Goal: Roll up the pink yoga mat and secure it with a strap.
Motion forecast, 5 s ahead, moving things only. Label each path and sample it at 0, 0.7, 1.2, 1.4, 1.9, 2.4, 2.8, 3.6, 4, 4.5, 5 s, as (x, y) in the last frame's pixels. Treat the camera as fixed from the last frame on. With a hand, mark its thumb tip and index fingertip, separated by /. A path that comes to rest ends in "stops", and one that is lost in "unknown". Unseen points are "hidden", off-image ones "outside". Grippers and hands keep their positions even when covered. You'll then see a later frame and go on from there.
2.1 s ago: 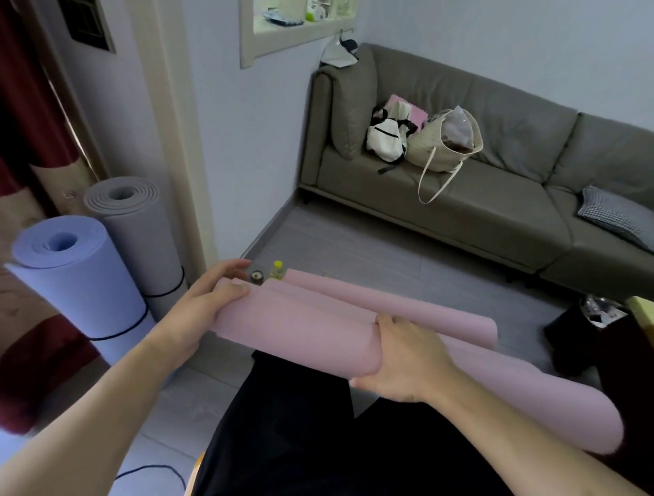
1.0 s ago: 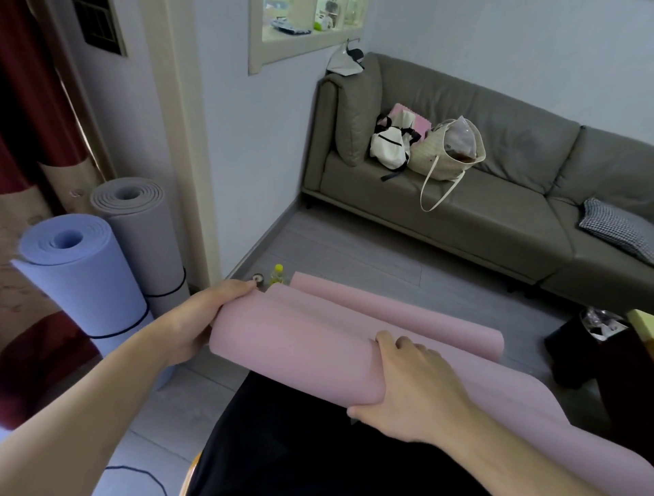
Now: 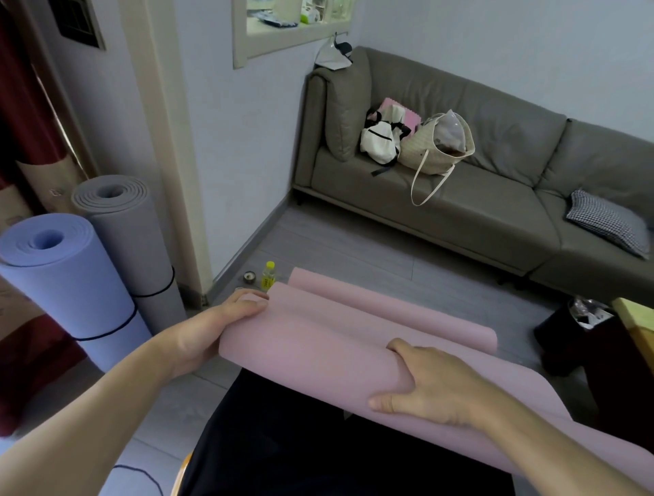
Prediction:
pink yoga mat: (393, 368) (405, 375) (402, 379) (406, 378) (417, 375) (416, 345) (402, 338) (391, 356) (399, 347) (392, 349) (396, 356)
left hand: (269, 310)/(275, 305) (273, 319)/(277, 310) (269, 329)/(275, 307) (281, 311)/(279, 306) (283, 311)/(283, 309) (383, 386)/(388, 320) (367, 353)/(378, 309) (353, 389)/(366, 335) (368, 365)/(381, 327) (368, 395)/(370, 346) (375, 385)/(384, 335)
right hand: (369, 406)/(384, 359) (365, 415)/(388, 361) (379, 441)/(384, 357) (370, 423)/(383, 363) (436, 462)/(431, 377) (436, 383)/(449, 338) (424, 383)/(438, 338) (411, 403)/(424, 357) (416, 387)/(428, 348) (408, 417)/(420, 353) (405, 396)/(418, 341)

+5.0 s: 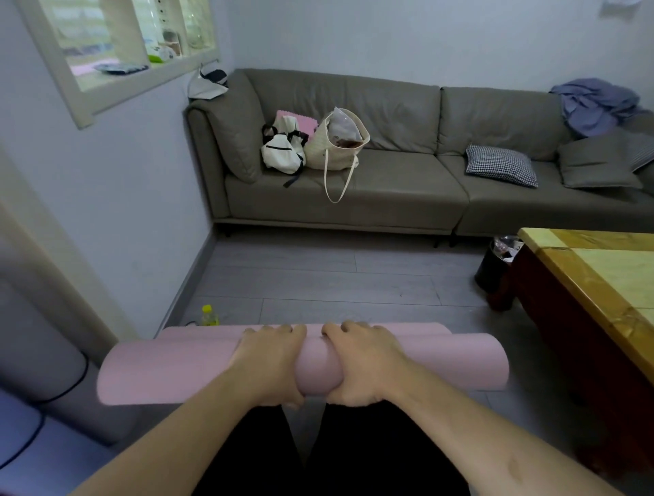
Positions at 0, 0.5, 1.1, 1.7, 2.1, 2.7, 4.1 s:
pink yoga mat: (312, 363) (311, 347) (314, 349) (308, 349) (308, 350) (310, 351) (303, 341)
left hand: (297, 400)/(298, 347) (302, 386)/(299, 337) (305, 378)/(303, 330) (301, 391)/(297, 339) (303, 402)/(297, 354) (309, 391)/(305, 332) (303, 389)/(296, 337)
right hand: (327, 400)/(329, 340) (329, 387)/(331, 338) (334, 376)/(332, 334) (328, 382)/(328, 333) (321, 399)/(327, 344) (324, 390)/(322, 337) (326, 391)/(321, 331)

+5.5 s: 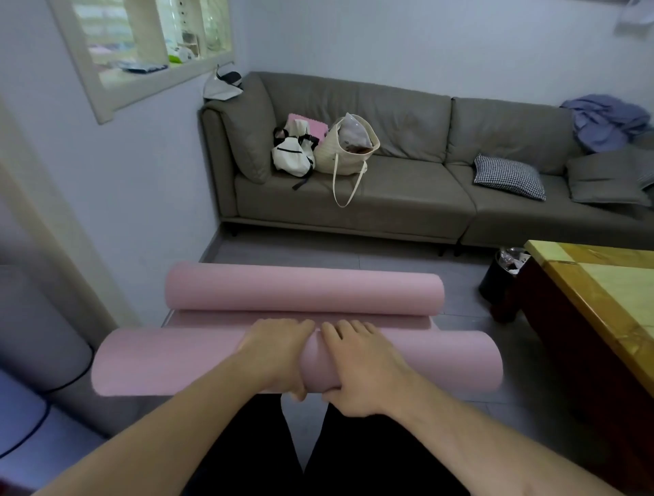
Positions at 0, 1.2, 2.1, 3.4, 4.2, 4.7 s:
left hand: (298, 395)/(303, 343) (304, 378)/(305, 328) (313, 389)/(313, 328) (305, 393)/(304, 335) (320, 393)/(312, 329) (299, 386)/(298, 332)
right hand: (328, 392)/(328, 335) (336, 389)/(330, 329) (330, 391)/(326, 334) (330, 322)/(331, 297) (347, 392)/(333, 331) (341, 384)/(334, 334)

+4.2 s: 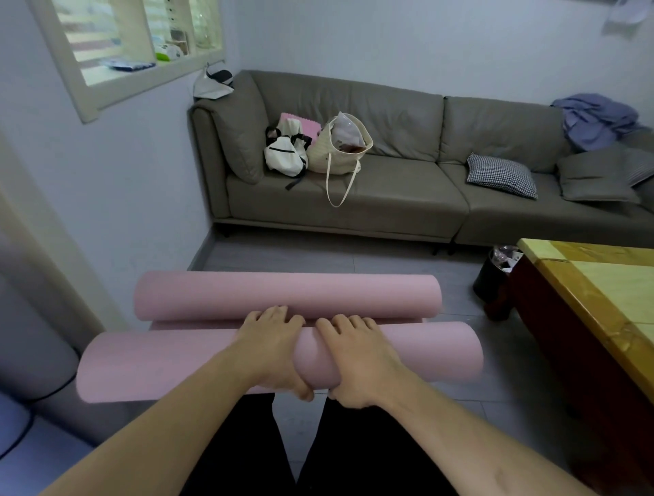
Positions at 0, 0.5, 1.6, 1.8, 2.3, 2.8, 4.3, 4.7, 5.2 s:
left hand: (312, 398)/(303, 332) (290, 390)/(290, 335) (291, 391)/(298, 330) (295, 386)/(298, 328) (290, 400)/(299, 335) (297, 401)/(302, 327) (293, 378)/(298, 308) (289, 371)/(292, 307) (289, 383)/(290, 326)
right hand: (340, 395)/(325, 333) (334, 388)/(326, 336) (315, 400)/(315, 323) (324, 385)/(316, 328) (315, 386)/(313, 333) (315, 393)/(311, 323) (319, 383)/(315, 322) (324, 377)/(315, 324) (332, 381)/(318, 329)

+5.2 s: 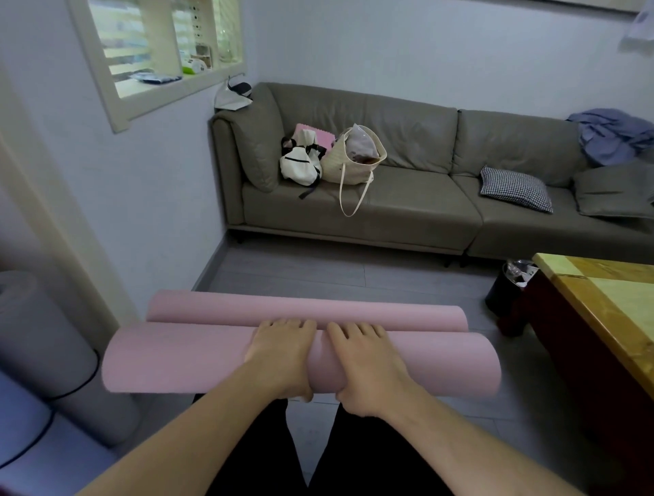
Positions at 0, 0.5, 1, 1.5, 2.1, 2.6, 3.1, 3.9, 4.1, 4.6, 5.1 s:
left hand: (306, 393)/(308, 335) (310, 394)/(312, 333) (331, 405)/(311, 316) (317, 397)/(311, 310) (308, 398)/(309, 339) (315, 397)/(318, 314) (312, 394)/(316, 308) (318, 384)/(317, 308) (310, 399)/(312, 324) (315, 382)/(314, 309) (304, 378)/(312, 315)
right hand: (348, 392)/(335, 339) (327, 342)/(329, 313) (322, 385)/(335, 319) (341, 390)/(340, 339) (340, 401)/(336, 343) (327, 329)/(340, 291) (324, 370)/(337, 316) (342, 394)/(335, 340) (340, 399)/(333, 339) (346, 387)/(332, 318) (340, 393)/(337, 311)

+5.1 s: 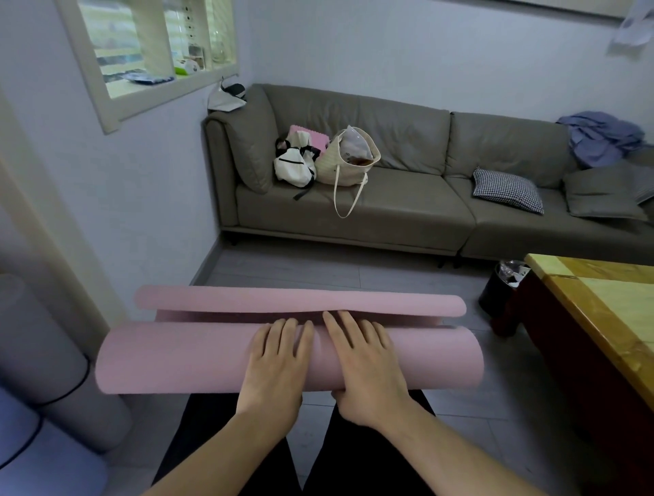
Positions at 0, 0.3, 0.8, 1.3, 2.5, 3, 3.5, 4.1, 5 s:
pink yoga mat: (310, 350) (310, 347) (306, 350) (307, 345) (301, 350) (305, 347) (310, 349) (300, 269) (278, 247)
left hand: (298, 380)/(306, 316) (301, 375)/(307, 309) (298, 378)/(300, 311) (293, 381)/(297, 313) (294, 397)/(297, 329) (314, 381)/(300, 301) (315, 378)/(304, 322) (244, 256)/(244, 281) (304, 290)/(271, 239)
right hand: (335, 394)/(331, 312) (343, 398)/(336, 323) (341, 382)/(326, 314) (342, 383)/(331, 319) (321, 311)/(320, 316) (343, 313)/(346, 319) (315, 395)/(315, 312) (311, 314)/(330, 253) (260, 256)/(294, 177)

